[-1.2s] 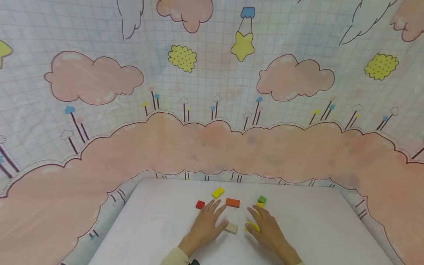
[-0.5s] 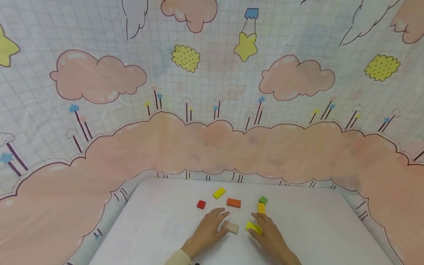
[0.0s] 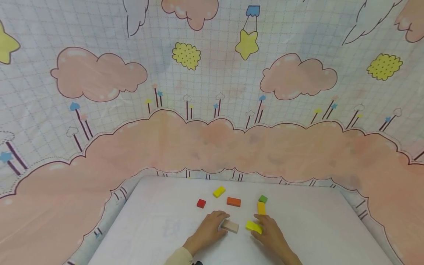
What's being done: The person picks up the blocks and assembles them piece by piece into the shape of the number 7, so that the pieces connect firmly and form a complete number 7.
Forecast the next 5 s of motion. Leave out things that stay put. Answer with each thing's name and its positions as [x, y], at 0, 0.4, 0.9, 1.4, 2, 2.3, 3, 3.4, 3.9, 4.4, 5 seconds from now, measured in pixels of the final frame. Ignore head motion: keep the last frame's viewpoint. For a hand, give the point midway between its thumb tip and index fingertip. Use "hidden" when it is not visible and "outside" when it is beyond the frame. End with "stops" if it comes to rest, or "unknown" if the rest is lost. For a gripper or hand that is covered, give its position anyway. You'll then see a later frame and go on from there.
yellow rectangular block: [254, 227] [254, 227] [254, 226] [253, 222] [253, 225] [253, 224] [253, 224] [251, 222] [248, 222] [243, 222] [242, 222]
left hand: [225, 224] [225, 226] [225, 224] [225, 222] [223, 224] [223, 224] [225, 235] [222, 231] stops
right hand: [248, 225] [249, 228] [249, 228] [249, 224] [248, 225] [248, 225] [248, 224] [247, 222] [244, 222] [239, 221] [237, 222]

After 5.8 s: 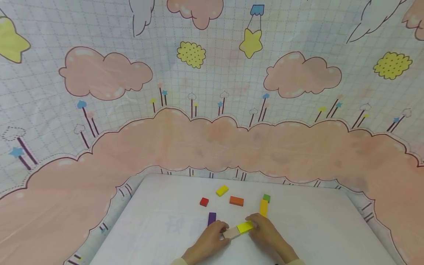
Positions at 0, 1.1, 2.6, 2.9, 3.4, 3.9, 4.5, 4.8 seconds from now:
natural wood block: [231, 233] [233, 230] [235, 238] [236, 238] stops
left hand: [226, 235] [225, 233] [229, 240] [229, 240] [231, 241] stops

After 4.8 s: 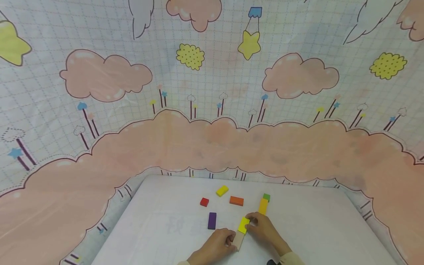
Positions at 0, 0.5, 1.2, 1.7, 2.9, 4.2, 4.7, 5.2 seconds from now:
left hand: [232, 242] [232, 242] [237, 232] stops
right hand: [242, 222] [241, 221] [242, 221] [241, 221] [252, 209] [240, 198] [236, 199] [236, 200]

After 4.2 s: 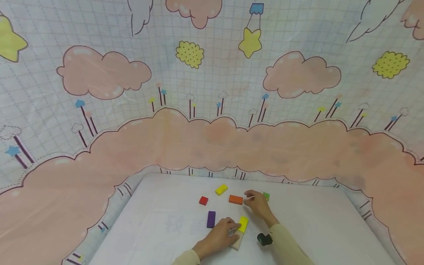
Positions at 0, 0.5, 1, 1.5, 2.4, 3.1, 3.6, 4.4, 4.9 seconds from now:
orange rectangular block: [236, 199] [236, 199] [236, 199] [236, 200] [240, 200] [244, 203] [245, 205] [251, 210] [252, 212]
right hand: [240, 198] [235, 199] [235, 200] [236, 201] [241, 201] [245, 202] [246, 204] [252, 207] [253, 209]

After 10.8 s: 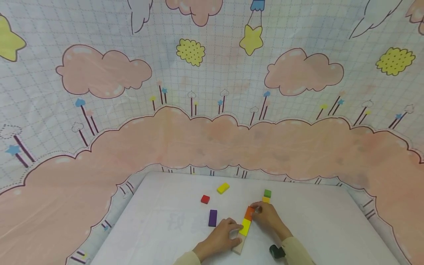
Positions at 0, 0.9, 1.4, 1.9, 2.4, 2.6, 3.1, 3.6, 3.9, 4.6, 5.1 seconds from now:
long amber block: [266, 201] [266, 201] [266, 201] [266, 201] [266, 201] [266, 201] [266, 208] [266, 207] [266, 207] stops
right hand: [247, 210] [246, 215] [246, 214] [251, 210] [258, 207] [260, 206] [262, 206] [262, 209] stops

